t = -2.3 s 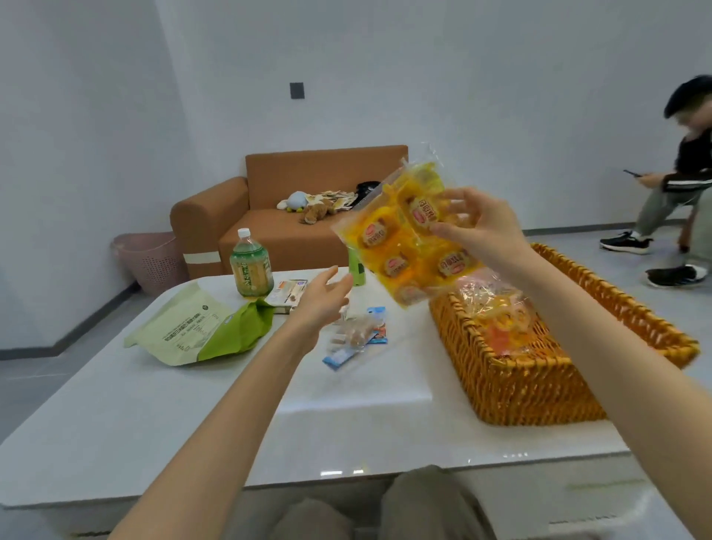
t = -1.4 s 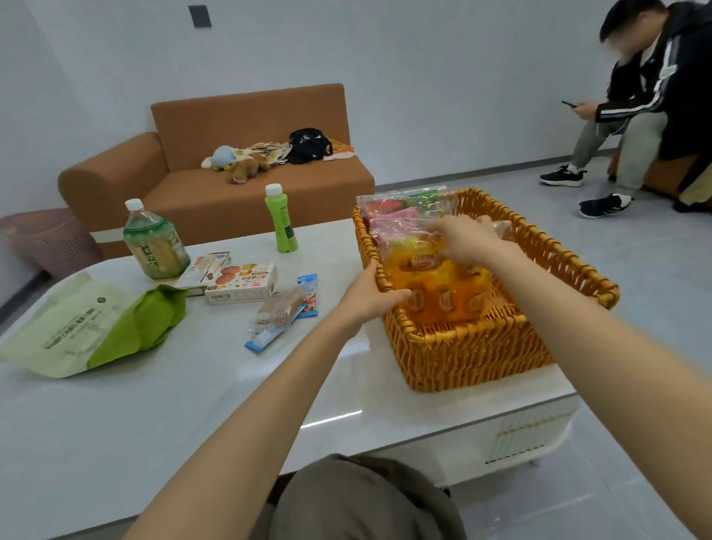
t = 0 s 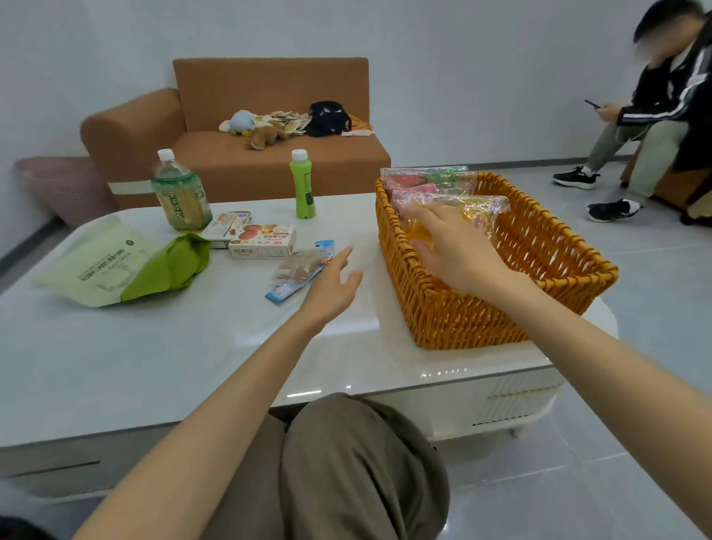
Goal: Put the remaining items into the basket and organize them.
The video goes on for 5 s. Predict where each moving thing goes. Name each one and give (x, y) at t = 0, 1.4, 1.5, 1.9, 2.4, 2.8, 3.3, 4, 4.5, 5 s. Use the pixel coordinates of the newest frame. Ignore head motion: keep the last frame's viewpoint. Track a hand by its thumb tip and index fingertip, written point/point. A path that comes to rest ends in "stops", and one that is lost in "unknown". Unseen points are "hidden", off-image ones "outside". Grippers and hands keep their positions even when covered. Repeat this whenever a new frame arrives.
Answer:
green paper snack pouch: (125, 265) (125, 265) (125, 265) (125, 265) (142, 275) (187, 314) (211, 318) (226, 320) (219, 307) (225, 302)
left hand: (360, 265)/(349, 242) (162, 294)/(145, 268) (157, 297)/(139, 271) (170, 311)/(159, 295) (162, 309)/(154, 274) (171, 327)/(178, 328) (160, 331)/(146, 315) (117, 267)/(152, 276) (169, 291)/(153, 259) (182, 282)/(175, 259)
right hand: (412, 237)/(402, 201) (264, 292)/(267, 282) (265, 295)/(269, 285) (257, 301)/(265, 298) (204, 278)/(196, 255) (224, 282)/(237, 270) (239, 299)/(243, 296) (287, 278)/(257, 285) (287, 256)/(263, 258) (224, 270)/(243, 267)

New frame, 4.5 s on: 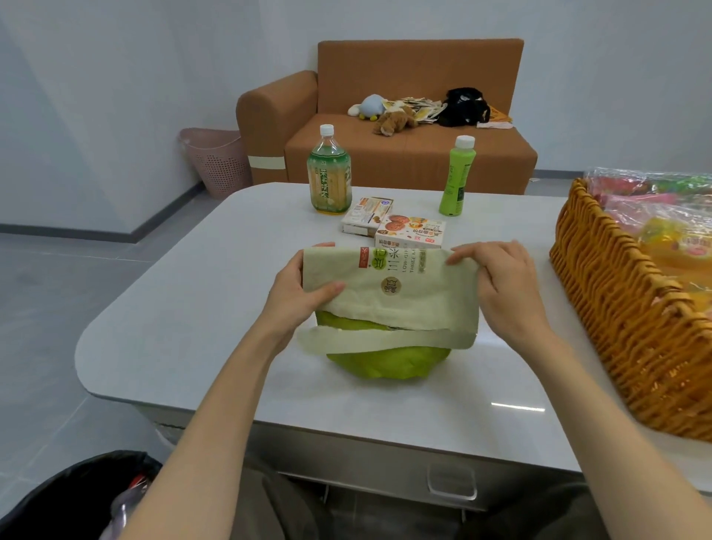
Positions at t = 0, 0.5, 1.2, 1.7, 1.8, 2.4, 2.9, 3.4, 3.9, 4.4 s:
green paper snack pouch: (389, 310) (411, 307) outside (692, 264) (643, 242) outside outside outside outside outside
left hand: (344, 281)/(331, 242) (364, 274)/(361, 246) (540, 278)/(538, 262) (553, 223)/(549, 218) (528, 222)/(532, 213) (582, 109)/(558, 125) outside outside outside outside
right hand: (487, 264)/(451, 261) (417, 270)/(433, 270) outside (704, 196)/(689, 196) (652, 188)/(641, 191) outside/(710, 95) outside outside outside outside

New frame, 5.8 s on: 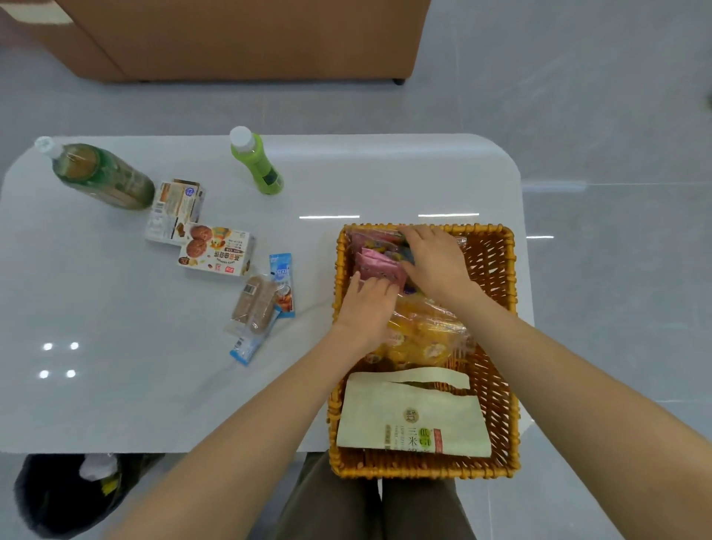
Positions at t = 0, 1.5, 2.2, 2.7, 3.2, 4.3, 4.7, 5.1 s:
clear bag of yellow jelly cups: (417, 332) (410, 308) (407, 301) (410, 296) (403, 294) (414, 290) stops
clear bag with pink snack packets: (389, 268) (461, 288) (461, 290) (469, 273) (466, 269) (470, 287) (470, 287) hidden
clear bag with green and red snacks: (392, 237) (488, 292) (487, 300) (497, 283) (497, 283) (497, 283) (497, 283) hidden
left hand: (394, 324)/(395, 280) (410, 277)/(434, 254) (436, 304)/(416, 259) (434, 260)/(381, 250) (428, 274)/(391, 267) (265, 330)/(261, 313) (176, 323)/(174, 304) (182, 256)/(179, 247)
right hand: (400, 254)/(403, 224) (493, 288)/(489, 281) (492, 281)/(478, 262) (467, 289)/(464, 276) (453, 286)/(445, 299) (348, 310)/(338, 302) (247, 312)/(253, 301) (218, 257)/(232, 226)

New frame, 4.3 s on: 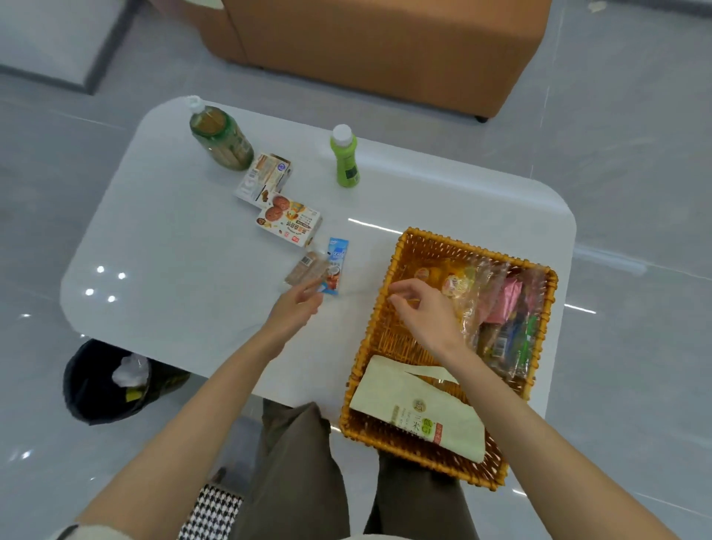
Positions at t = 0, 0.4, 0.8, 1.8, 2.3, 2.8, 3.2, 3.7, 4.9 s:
white box with cookie pictures: (289, 219) (289, 219) (287, 219) (306, 223) (272, 226) (240, 221) (241, 229) (262, 215) (420, 277)
white and brown biscuit box: (264, 180) (264, 180) (264, 180) (256, 183) (230, 214) (220, 235) (230, 259) (229, 210) (400, 263)
left hand: (321, 290)/(320, 277) (247, 267)/(248, 252) (262, 217)/(259, 210) (264, 206)/(250, 179) (228, 241)/(227, 232) (209, 218)/(212, 223) (225, 227)/(226, 222) (242, 220)/(231, 187) (431, 291)/(407, 249)
right hand: (394, 292)/(388, 284) (304, 275)/(310, 269) (289, 226)/(307, 204) (293, 244)/(319, 210) (251, 242)/(286, 216) (226, 233)/(260, 205) (236, 234)/(247, 226) (262, 233)/(260, 225) (454, 304)/(458, 315)

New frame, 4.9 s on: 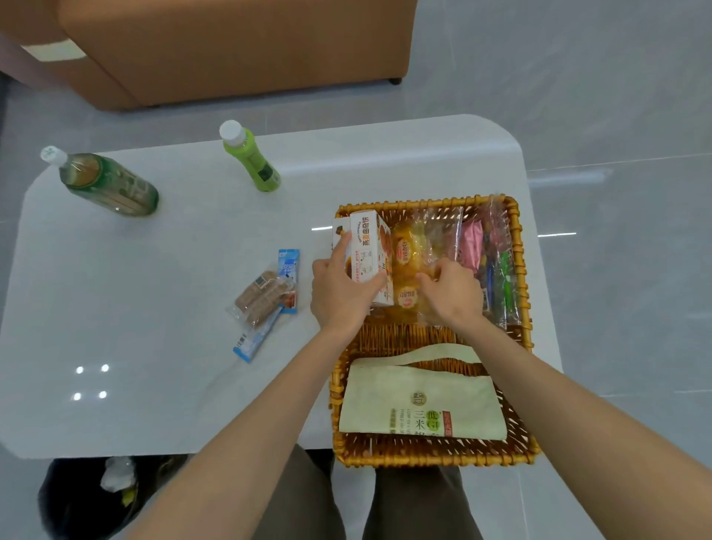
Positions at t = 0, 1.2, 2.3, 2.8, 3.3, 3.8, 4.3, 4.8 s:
white box with cookie pictures: (370, 256) (378, 259) (379, 267) (373, 261) stops
white and brown biscuit box: (342, 247) (354, 251) (357, 265) stops
clear pack of brown snacks: (260, 297) (260, 297) (260, 297) (260, 297) (260, 297) (260, 297) (263, 290) (242, 294)
left hand: (385, 266)/(343, 229) (382, 296)/(372, 226) (379, 305)/(386, 242) (369, 299)/(373, 246) (341, 274)/(336, 233) (204, 287)/(205, 260) (263, 310)/(243, 279) (241, 306)/(234, 291)
right hand: (419, 271)/(428, 282) (415, 267)/(432, 238) (416, 267)/(437, 222) (411, 261)/(417, 222) (395, 245)/(395, 213) (270, 267)/(269, 240) (289, 289)/(303, 276) (286, 280)/(297, 279)

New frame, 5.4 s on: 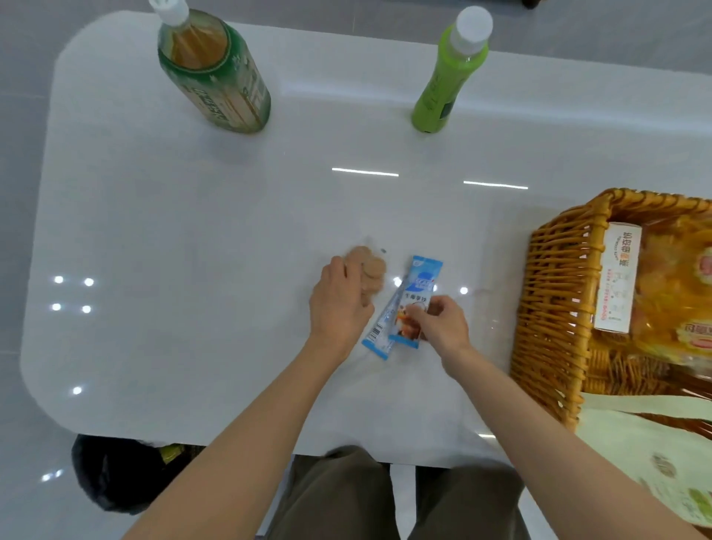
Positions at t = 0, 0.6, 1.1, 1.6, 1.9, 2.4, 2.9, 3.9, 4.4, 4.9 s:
clear pack of brown snacks: (365, 273) (363, 290) (396, 286) (644, 326) outside (664, 395) (610, 412) (593, 416) (621, 425) (621, 425)
blue coffee sachet: (415, 301) (404, 305) (476, 287) outside (700, 428) (659, 452) (704, 445) (567, 376) (593, 368) (646, 395)
blue coffee sachet: (385, 327) (383, 332) (449, 312) outside (682, 429) (647, 452) (693, 446) (564, 383) (596, 390) (641, 412)
left hand: (363, 294)/(355, 270) (366, 303)/(344, 292) (400, 296)/(375, 287) (655, 341)/(609, 316) outside/(690, 351) (662, 422)/(657, 398) (603, 421)/(605, 384) (593, 434)/(580, 410) (574, 400)/(577, 358) (628, 420)/(625, 371)
right hand: (413, 303)/(420, 303) (396, 308)/(405, 308) (462, 299)/(473, 289) outside outside/(687, 415) (679, 455)/(637, 432) outside/(688, 422) (595, 401)/(568, 362) (626, 413)/(606, 378) (689, 428)/(659, 389)

